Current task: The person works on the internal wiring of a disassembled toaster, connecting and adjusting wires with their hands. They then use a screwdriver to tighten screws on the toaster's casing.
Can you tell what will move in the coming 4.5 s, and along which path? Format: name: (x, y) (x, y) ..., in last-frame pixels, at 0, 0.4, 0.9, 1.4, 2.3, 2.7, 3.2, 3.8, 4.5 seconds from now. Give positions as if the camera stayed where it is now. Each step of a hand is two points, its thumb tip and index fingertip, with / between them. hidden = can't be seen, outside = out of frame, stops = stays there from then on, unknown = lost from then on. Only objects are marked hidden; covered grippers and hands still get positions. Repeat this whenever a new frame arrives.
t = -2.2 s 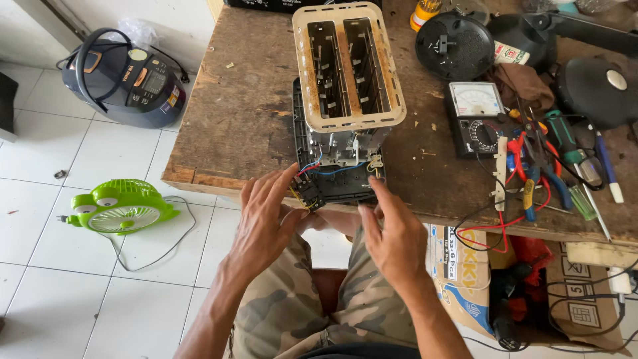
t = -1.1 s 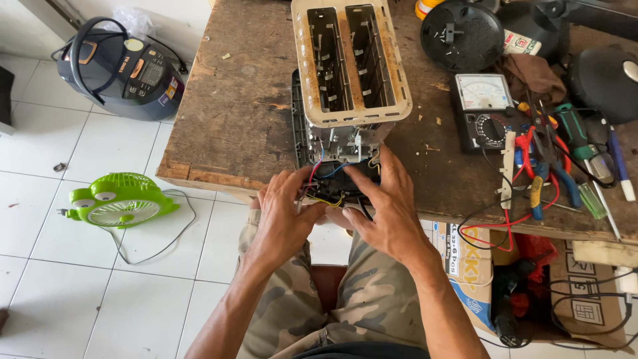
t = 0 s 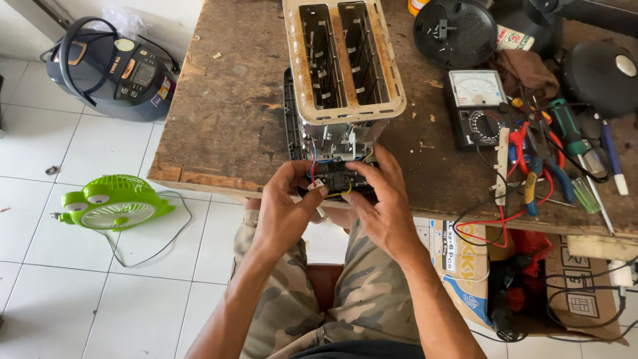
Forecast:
disassembled toaster: (340, 94) (338, 95) (340, 95) (338, 94) (339, 89) (339, 89) (344, 84) stops
small black switch module with colored wires: (335, 179) (334, 178) (338, 176) (337, 175) (336, 175) (335, 177) (338, 157) (333, 136) (334, 123)
left hand: (329, 191)/(322, 168) (321, 179)/(319, 172) (330, 191)/(325, 169) (333, 191)/(322, 171) (333, 192)/(325, 172) (331, 192)/(322, 174) (325, 175)/(320, 156) (322, 150)/(319, 136) (323, 129)/(310, 138)
right hand: (347, 194)/(350, 166) (349, 190)/(350, 165) (356, 187)/(353, 165) (359, 181)/(354, 164) (353, 203)/(355, 163) (346, 197)/(356, 167) (346, 190)/(363, 150) (346, 175)/(360, 136) (348, 168)/(360, 128)

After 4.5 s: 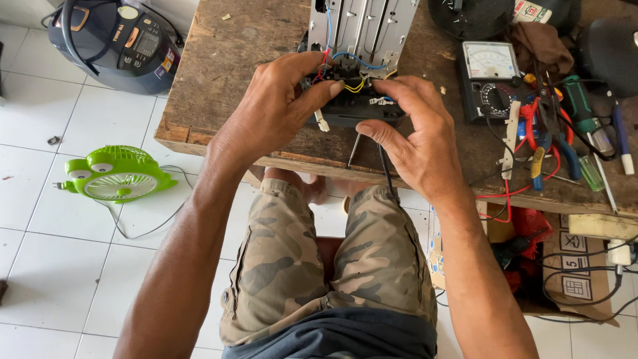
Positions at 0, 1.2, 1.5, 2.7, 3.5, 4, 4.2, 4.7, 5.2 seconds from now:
disassembled toaster: (359, 35) (362, 46) (363, 46) (370, 68) stops
small black switch module with colored wires: (349, 78) (350, 96) (352, 94) (352, 137) stops
left hand: (338, 83)/(323, 94) (339, 102)/(335, 99) (340, 101)/(331, 102) (347, 150)/(342, 133) (345, 150)/(342, 130) (344, 150)/(333, 133) (343, 149)/(334, 133) (342, 151)/(335, 137) (338, 144)/(331, 137)
right hand: (361, 125)/(375, 86) (363, 134)/(374, 91) (365, 132)/(373, 90) (364, 147)/(369, 129) (365, 146)/(368, 129) (364, 149)/(369, 130) (365, 147)/(370, 131) (363, 150)/(368, 138) (361, 147)/(368, 136)

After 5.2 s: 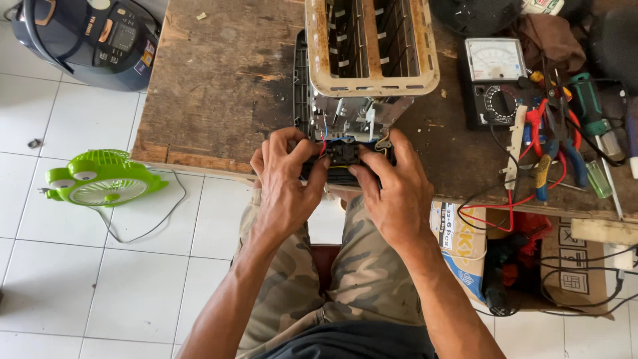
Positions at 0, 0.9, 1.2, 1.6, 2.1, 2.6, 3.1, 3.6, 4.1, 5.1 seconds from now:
disassembled toaster: (365, 78) (359, 76) (356, 69) (356, 65) (357, 70) (352, 86) (349, 86) (352, 81) stops
small black switch module with colored wires: (343, 154) (342, 136) (342, 110) (348, 101) (342, 112) (331, 143) (331, 151) stops
left hand: (328, 163)/(320, 155) (324, 147)/(319, 127) (323, 131)/(314, 94) (332, 106)/(327, 106) (319, 104)/(315, 102) (296, 148)/(307, 132) (297, 184)/(302, 147) (315, 169)/(303, 132) (301, 166)/(293, 130) (316, 164)/(301, 128)
right hand: (353, 165)/(360, 153) (356, 174)/(384, 126) (370, 156)/(402, 95) (370, 144)/(407, 86) (369, 154)/(405, 90) (356, 178)/(388, 124) (352, 181)/(381, 135) (368, 187)/(396, 148) (358, 194)/(384, 151) (371, 177)/(382, 150)

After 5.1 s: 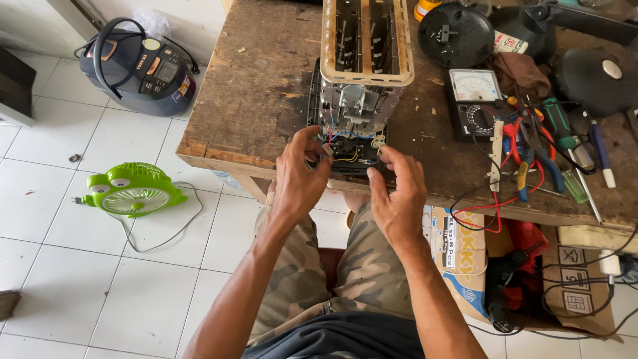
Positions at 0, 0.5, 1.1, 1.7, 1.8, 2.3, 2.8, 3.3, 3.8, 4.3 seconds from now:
small black switch module with colored wires: (343, 149) (342, 147) (335, 144) (330, 146) (327, 145) (330, 147) (334, 147) (330, 148) stops
left hand: (329, 160)/(318, 131) (328, 153)/(322, 133) (323, 153)/(322, 127) (321, 154)/(316, 129) (323, 155)/(321, 135) (328, 154)/(327, 147) (334, 152)/(335, 149) (323, 141)/(326, 142) (314, 138)/(320, 133) (325, 136)/(326, 133)
right hand: (374, 168)/(383, 146) (340, 165)/(344, 154) (329, 148)/(333, 146) (333, 145)/(337, 148) (333, 146)/(335, 148) (336, 141)/(335, 141) (339, 136)/(339, 136) (333, 133)/(336, 134) (334, 129)/(334, 129) (329, 137)/(335, 136)

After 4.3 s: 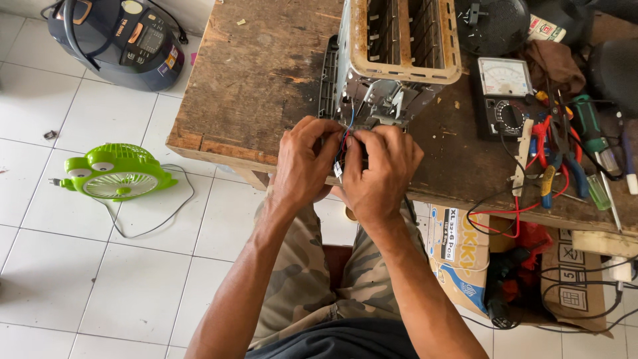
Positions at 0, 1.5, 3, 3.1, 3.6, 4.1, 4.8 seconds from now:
disassembled toaster: (394, 66) (394, 69) (427, 83) stops
small black switch module with colored wires: (346, 149) (351, 143) (398, 161) (400, 160) (405, 165) stops
left hand: (341, 132)/(343, 129) (331, 129)/(334, 110) (388, 149)/(388, 143) (385, 149)/(386, 143) (389, 149)/(388, 145) (385, 147)/(385, 146) (383, 147)/(384, 143)
right hand: (349, 135)/(356, 134) (344, 133)/(351, 126) (392, 154)/(398, 146) (392, 152)/(397, 145) (397, 148)/(400, 152) (397, 149)/(397, 152) (395, 143)/(397, 143)

